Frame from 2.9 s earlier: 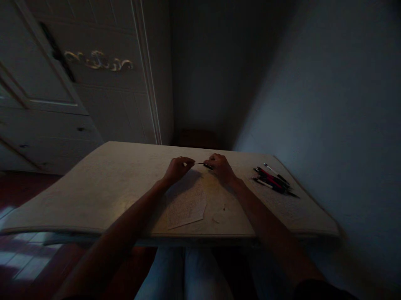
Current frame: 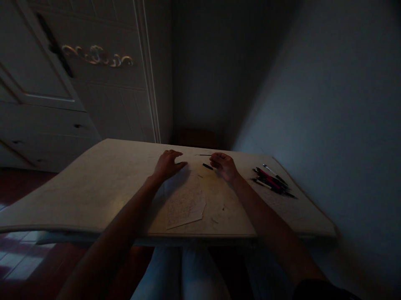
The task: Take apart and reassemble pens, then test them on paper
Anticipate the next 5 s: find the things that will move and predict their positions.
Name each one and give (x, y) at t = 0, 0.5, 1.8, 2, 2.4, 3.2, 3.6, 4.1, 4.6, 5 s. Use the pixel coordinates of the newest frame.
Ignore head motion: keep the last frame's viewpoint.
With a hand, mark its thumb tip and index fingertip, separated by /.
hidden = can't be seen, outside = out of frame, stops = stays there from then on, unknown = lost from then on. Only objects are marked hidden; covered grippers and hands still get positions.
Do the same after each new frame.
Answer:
green click pen barrel: hidden (180, 163) (184, 160) (185, 161) (186, 163) (187, 163) (188, 165) (188, 166) (187, 162) (185, 160)
thin ink refill: (206, 155) (217, 147) (206, 157) (205, 158) (203, 160) (201, 162) (200, 163) (199, 164) (201, 159) (199, 155)
left hand: (186, 163)/(184, 156) (178, 162)/(179, 165) (190, 161)/(189, 160) (191, 162)/(191, 161) (193, 164)/(193, 163) (194, 164)/(194, 162) (194, 167)/(195, 166) (194, 166)/(195, 165) (192, 163)/(194, 159) (190, 161)/(192, 156)
right hand: (212, 156)/(213, 156) (224, 150)/(223, 153) (213, 157)/(213, 157) (211, 157)/(212, 157) (208, 160)/(209, 160) (207, 161)/(208, 160) (207, 161)/(208, 161) (204, 163)/(205, 162) (204, 165)/(205, 160) (200, 177)/(201, 178)

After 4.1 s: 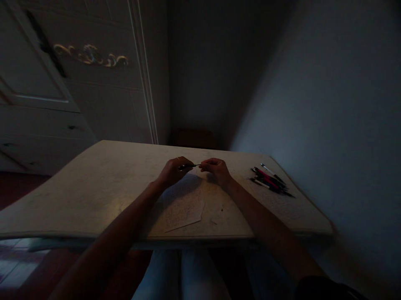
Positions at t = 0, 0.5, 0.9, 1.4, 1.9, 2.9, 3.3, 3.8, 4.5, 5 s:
green click pen barrel: (186, 167) (185, 163) (183, 161) (180, 162) (182, 162) stops
thin ink refill: (197, 165) (199, 159) (197, 156) (193, 159) (196, 162) (197, 163) (197, 163) (197, 165) (199, 163) (199, 159)
tiny pen spring: hidden hidden (199, 178) (203, 170) (206, 163) (205, 163) (204, 164) (202, 165) hidden hidden
left hand: (192, 167)/(193, 166) (190, 164)/(192, 160) (187, 162)/(190, 157) (182, 162)/(187, 160) (185, 163)/(189, 162) (185, 164)/(190, 163) (186, 164)/(191, 163) (188, 167)/(194, 166) (188, 165)/(192, 161) (188, 163)/(191, 161)
right hand: (202, 164)/(203, 163) (202, 166)/(203, 161) (198, 178)/(199, 179) (210, 161)/(209, 164) (208, 163)/(207, 165) (208, 162)/(207, 165) (206, 163)/(205, 166) (204, 166)/(202, 166) (211, 157)/(209, 157) (206, 169)/(206, 167)

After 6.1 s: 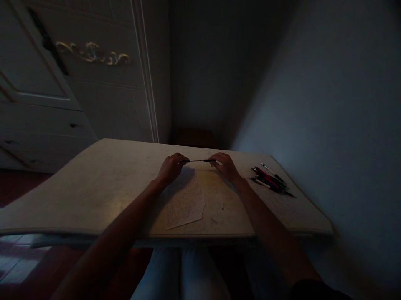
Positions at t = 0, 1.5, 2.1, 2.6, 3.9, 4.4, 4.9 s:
green click pen barrel: (182, 162) (190, 162) stops
left hand: (185, 162)/(189, 161) (194, 164)/(192, 153) (192, 159)/(189, 166) (194, 164)/(193, 160) (192, 158)/(188, 158) (192, 159)/(189, 155) (193, 161)/(191, 154)

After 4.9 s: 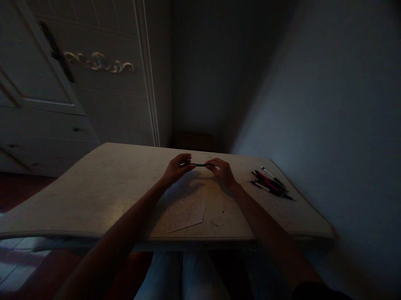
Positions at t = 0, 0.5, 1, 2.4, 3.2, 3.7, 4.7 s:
left hand: (194, 165)/(191, 158) (194, 167)/(192, 158) (194, 168)/(193, 161) (194, 168)/(192, 160) (194, 165)/(194, 164) (188, 162)/(190, 163) (185, 162)/(185, 161)
right hand: (206, 165)/(204, 165) (207, 165)/(205, 165) (207, 165)/(204, 165) (207, 165)/(204, 165) (207, 164)/(205, 166) (213, 158)/(209, 157) (211, 164)/(210, 163)

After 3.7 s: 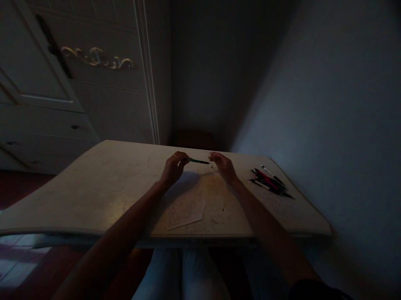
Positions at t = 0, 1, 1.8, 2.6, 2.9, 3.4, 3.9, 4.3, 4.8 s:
small pen tip cone: (212, 167) (211, 161) (210, 162) (213, 159) stops
right hand: (213, 156)/(209, 155) (211, 162)/(210, 161) (209, 163)/(208, 162) (211, 160)/(210, 159) stops

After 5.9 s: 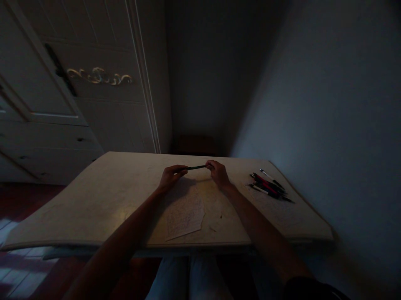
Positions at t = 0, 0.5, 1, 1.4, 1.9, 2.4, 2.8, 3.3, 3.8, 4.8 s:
green click pen barrel: (189, 168) (185, 165) (180, 164) (174, 171) (171, 171) (171, 173) (172, 173) (174, 171) (179, 171) (203, 180)
black pen grip section: (202, 167) (199, 164) (190, 168) (179, 182) (178, 183) (178, 184) (180, 184) (180, 182) (185, 181) (195, 175)
small pen tip cone: (207, 166) (206, 164) (195, 171) (182, 188) (181, 188) (181, 190) (184, 190) (184, 187) (188, 187) (191, 172)
left hand: (187, 171)/(188, 169) (182, 167)/(182, 164) (179, 161)/(178, 162) (170, 159)/(174, 160) (166, 159)/(168, 161) (167, 160)/(167, 162) (168, 160)/(169, 162) (169, 158)/(171, 159) (174, 158)/(178, 158) (173, 166)/(174, 164)
right hand: (207, 166)/(204, 167) (199, 170)/(204, 158) (203, 168)/(207, 158) (200, 172)/(203, 162) (198, 174)/(199, 167) (196, 178)/(196, 173) (193, 180)/(193, 178) (191, 182)/(190, 181) (187, 182)/(186, 180) (191, 177)/(191, 174)

